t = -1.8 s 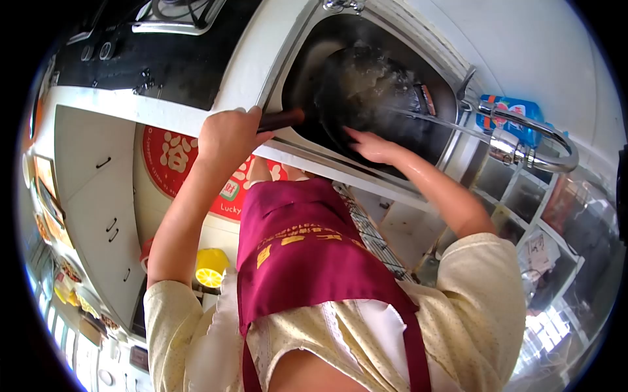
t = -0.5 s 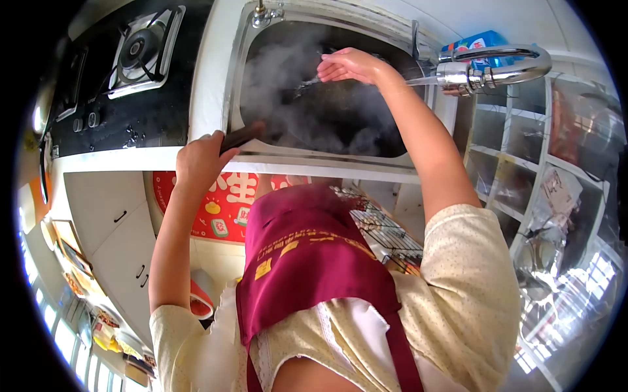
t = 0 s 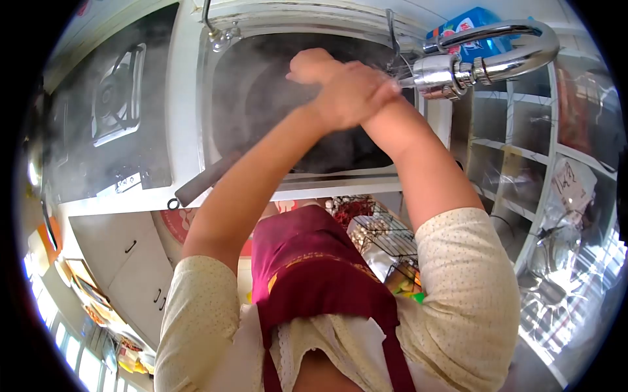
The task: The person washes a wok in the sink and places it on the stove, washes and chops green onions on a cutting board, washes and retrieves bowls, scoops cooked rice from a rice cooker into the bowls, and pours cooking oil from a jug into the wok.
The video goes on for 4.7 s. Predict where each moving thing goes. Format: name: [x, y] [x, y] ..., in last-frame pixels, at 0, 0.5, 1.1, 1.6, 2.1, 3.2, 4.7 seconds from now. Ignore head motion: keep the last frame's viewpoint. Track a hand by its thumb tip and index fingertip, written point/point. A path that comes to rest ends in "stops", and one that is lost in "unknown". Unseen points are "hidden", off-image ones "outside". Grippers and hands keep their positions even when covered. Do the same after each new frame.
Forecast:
black wok with wooden handle: [299, 113] [299, 113] [299, 113] [299, 113] [299, 113] [312, 111] [318, 113]
left hand: [393, 93]/[391, 85] [400, 97]/[392, 98] [372, 81]/[371, 78] [320, 87]/[312, 81] [238, 100]/[223, 96] [212, 191]/[195, 182] [213, 186]/[196, 182]
right hand: [292, 77]/[302, 73] [318, 48]/[311, 55] [303, 189]/[289, 165] [328, 58]/[324, 49] [315, 104]/[300, 76] [315, 127]/[303, 99] [376, 111]/[361, 103]

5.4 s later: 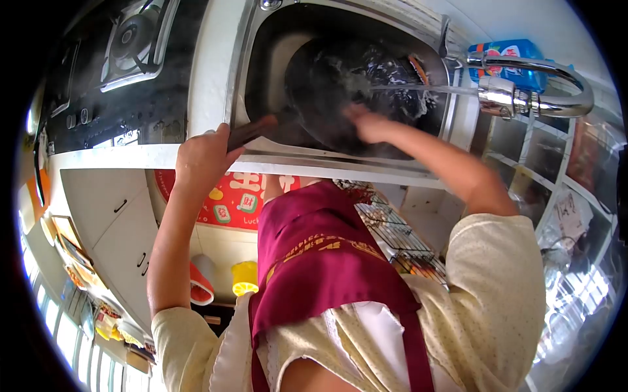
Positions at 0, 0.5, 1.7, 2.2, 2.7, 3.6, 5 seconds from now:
dark gray scrubbing cloth: [343, 110] [332, 102] [320, 130] [362, 63] [356, 103] [322, 134] [343, 51]
right hand: [360, 124]/[345, 104] [345, 114]/[338, 101] [332, 132]/[307, 111] [367, 96]/[355, 80] [365, 121]/[352, 103] [343, 138]/[326, 126] [342, 65]/[349, 42]

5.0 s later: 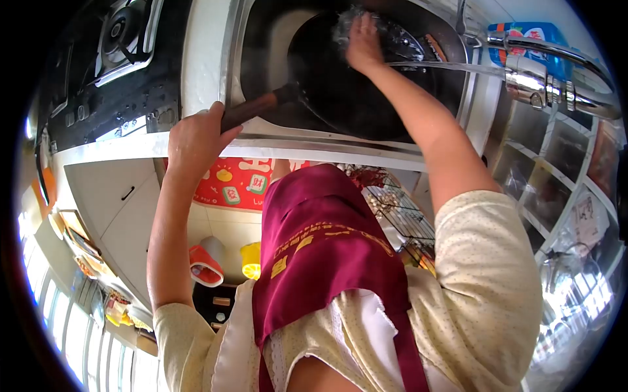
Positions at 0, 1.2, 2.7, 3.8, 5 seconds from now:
black wok with wooden handle: [361, 75] [362, 72] [436, 107] [375, 79] [340, 60]
dark gray scrubbing cloth: [350, 26] [376, 68] [446, 107] hidden hidden
right hand: [350, 40]/[356, 17] [377, 85]/[365, 66] [401, 104]/[400, 98] [427, 20]/[402, 22] [439, 52]/[419, 42]

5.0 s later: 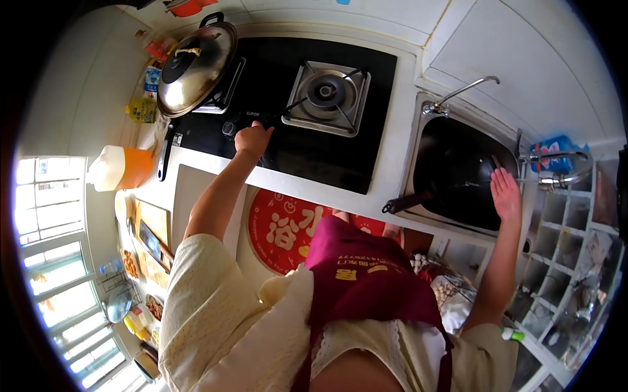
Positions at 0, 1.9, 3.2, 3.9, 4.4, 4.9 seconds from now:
black wok with wooden handle: [465, 176] [539, 202] [556, 221] [494, 186] [468, 175] [341, 130]
chrome faucet lever: [518, 142] [547, 160] [578, 202] hidden hidden hidden
left hand: [272, 128]/[255, 132] [554, 172]/[551, 162] [581, 193]/[582, 181] [588, 214]/[591, 214] [395, 177]/[409, 153] [219, 227]/[211, 213]
right hand: [510, 174]/[501, 168] [517, 121]/[508, 117] [459, 196]/[454, 197] [455, 195]/[453, 197] [494, 178]/[492, 176] [427, 63]/[435, 61]

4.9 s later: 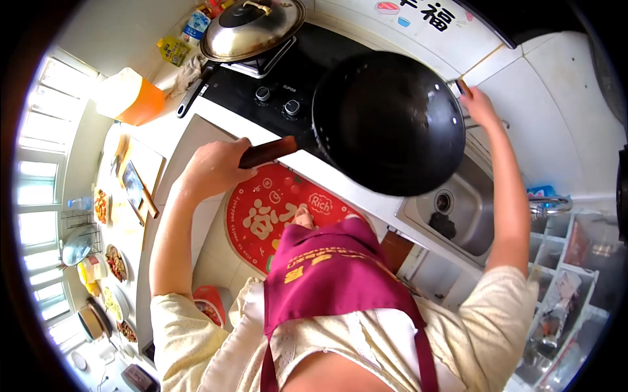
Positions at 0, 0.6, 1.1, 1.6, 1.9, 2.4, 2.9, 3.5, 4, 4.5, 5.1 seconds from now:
black wok with wooden handle: [389, 122] [385, 79] stops
bunch of green onions: hidden hidden [100, 163] [100, 163] [99, 166] [102, 154] [69, 133] [188, 187] [456, 288] [499, 196] [481, 205]
chrome faucet lever: [516, 186] [516, 186] [516, 186] [516, 186] [516, 186] [516, 186] [516, 186] [516, 186] [516, 186] [516, 186] [506, 178]
left hand: [251, 172]/[245, 155] [289, 143]/[281, 132] [131, 156]/[131, 153] [110, 157]/[110, 156] [102, 158]/[103, 157] [95, 163]/[96, 162] [58, 140]/[60, 140] [194, 189]/[209, 195] [453, 287]/[446, 296] [500, 198]/[499, 204] [482, 211]/[481, 214]
right hand: [461, 96]/[466, 97] [442, 51]/[443, 45] outside [107, 150]/[112, 150] [98, 162]/[102, 164] [120, 159]/[124, 160] [94, 152]/[97, 139] [268, 271]/[258, 275] [518, 274]/[512, 264] [510, 234]/[502, 226] [504, 173]/[508, 168]

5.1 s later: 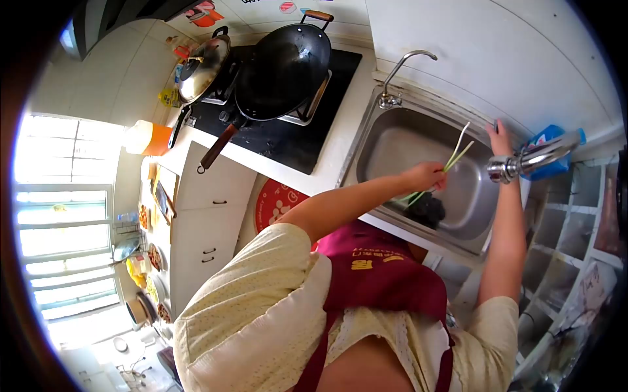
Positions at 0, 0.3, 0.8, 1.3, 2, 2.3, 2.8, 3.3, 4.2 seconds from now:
bunch of green onions: [444, 170] [484, 166] [473, 162] [481, 148] [476, 180] [439, 177] [242, 206] [169, 228] [167, 197]
cleaver with wooden handle: [164, 201] [164, 201] [164, 201] [164, 201] [164, 201] [164, 201] [164, 201] [164, 201] [141, 167]
left hand: [444, 176]/[445, 182] [479, 178]/[480, 178] [454, 175]/[452, 179] [482, 144]/[479, 148] [470, 187]/[470, 182] [446, 189]/[446, 184] [250, 216]/[251, 210] [166, 235]/[169, 237] [162, 202]/[158, 203]
right hand: [487, 124]/[497, 117] [484, 151]/[489, 146] [491, 139]/[485, 144] [473, 149]/[467, 145] [492, 118]/[493, 119] [512, 125]/[521, 119] [277, 196]/[283, 188] [167, 217]/[173, 207] [144, 185]/[144, 180]

